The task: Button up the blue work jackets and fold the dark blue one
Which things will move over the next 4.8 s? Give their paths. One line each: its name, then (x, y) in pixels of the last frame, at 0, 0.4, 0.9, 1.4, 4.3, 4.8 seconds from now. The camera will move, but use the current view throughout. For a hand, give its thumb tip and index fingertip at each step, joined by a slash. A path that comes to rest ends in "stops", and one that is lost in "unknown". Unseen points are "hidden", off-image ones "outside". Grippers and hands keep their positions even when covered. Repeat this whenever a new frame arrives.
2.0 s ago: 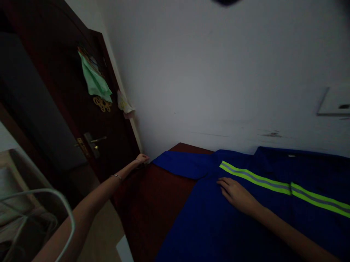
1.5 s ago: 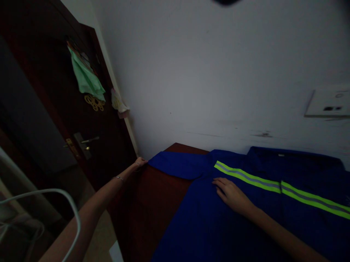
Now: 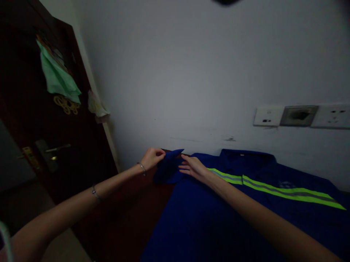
dark blue work jacket with reflective stripe: (235, 215) (236, 218) (238, 221) (241, 227) (251, 234) (249, 231)
left hand: (164, 155)/(166, 157) (181, 183)/(184, 183) (171, 167)/(171, 165) (177, 164)/(177, 158) (204, 157)/(202, 160) (203, 156)/(200, 158)
right hand: (181, 156)/(181, 158) (182, 169)/(184, 165) (185, 176)/(188, 169) (190, 175)/(190, 171) unknown

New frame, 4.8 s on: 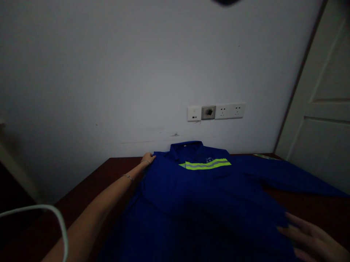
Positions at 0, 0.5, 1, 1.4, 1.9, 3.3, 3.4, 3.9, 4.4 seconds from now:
dark blue work jacket with reflective stripe: (194, 206) (195, 210) (197, 215) (194, 214) (193, 216) (205, 211) (205, 211) (205, 211) (204, 205)
left hand: (156, 156)/(154, 159) (137, 179)/(140, 177) (139, 186)/(137, 187) (135, 184)/(134, 186) (135, 188)/(136, 186) (169, 186)/(169, 185) (181, 189)/(183, 187) (215, 192)/(220, 187) (214, 190)/(218, 187)

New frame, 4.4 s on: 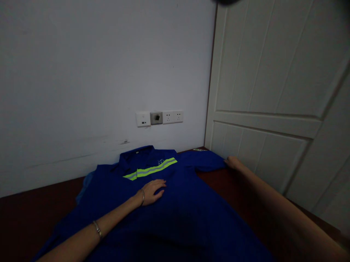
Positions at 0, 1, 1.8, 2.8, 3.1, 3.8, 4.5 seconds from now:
dark blue work jacket with reflective stripe: (156, 211) (153, 211) (151, 214) (150, 211) (151, 212) (151, 213) (142, 232)
left hand: (163, 192)/(166, 187) (163, 192)/(167, 187) (160, 148)/(163, 152) (159, 167)/(159, 163) (158, 169)/(158, 166) (157, 175)/(155, 172) (80, 184)/(90, 190)
right hand: (225, 161)/(227, 162) (229, 158)/(228, 157) (190, 129)/(189, 128) (182, 160)/(180, 157) (181, 168)/(180, 163) (181, 168)/(180, 160) (131, 148)/(118, 144)

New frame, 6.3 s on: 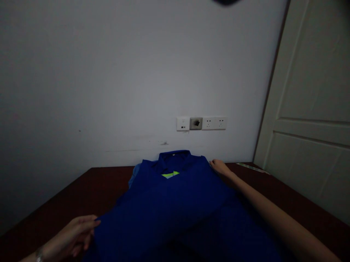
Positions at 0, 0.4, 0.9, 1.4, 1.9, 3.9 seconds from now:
dark blue work jacket with reflective stripe: (180, 213) (178, 212) (176, 210) (178, 211) (178, 214) (178, 231)
right hand: (209, 162)/(212, 166) (203, 157)/(205, 158) (203, 156)/(206, 158) (203, 158)/(207, 160) (207, 162)/(211, 166) (228, 209)/(220, 208)

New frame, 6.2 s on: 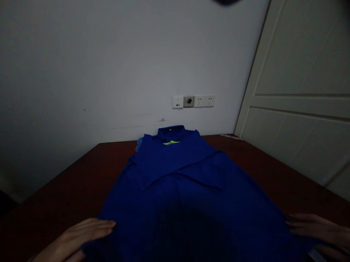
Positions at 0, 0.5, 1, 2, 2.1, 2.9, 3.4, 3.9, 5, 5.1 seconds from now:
dark blue work jacket with reflective stripe: hidden (177, 148) (172, 149) (172, 155) (172, 156) (172, 148) (172, 148) (172, 149) (171, 157) (172, 157)

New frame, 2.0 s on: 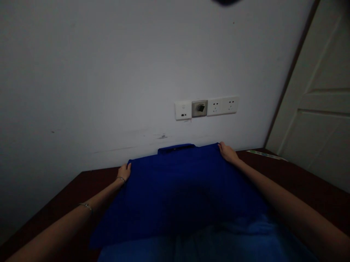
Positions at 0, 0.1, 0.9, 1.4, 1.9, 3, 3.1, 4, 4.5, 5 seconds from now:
dark blue work jacket with reflective stripe: (180, 193) (180, 193) (180, 192) (181, 197) (182, 200) (180, 194) stops
left hand: (131, 164)/(131, 169) (132, 165)/(132, 170) (106, 224)/(98, 244) (101, 241)/(90, 254) (105, 231)/(84, 248) (158, 154)/(159, 154) (158, 156)/(159, 154) (150, 171)/(151, 163) (147, 173)/(148, 164) (147, 173)/(146, 167)
right hand: (218, 146)/(220, 147) (217, 148)/(219, 149) (257, 185)/(255, 186) (269, 194)/(266, 194) (262, 184)/(263, 183) (195, 146)/(191, 146) (194, 147)/(190, 145) (200, 162)/(196, 152) (204, 162)/(200, 152) (204, 162)/(205, 154)

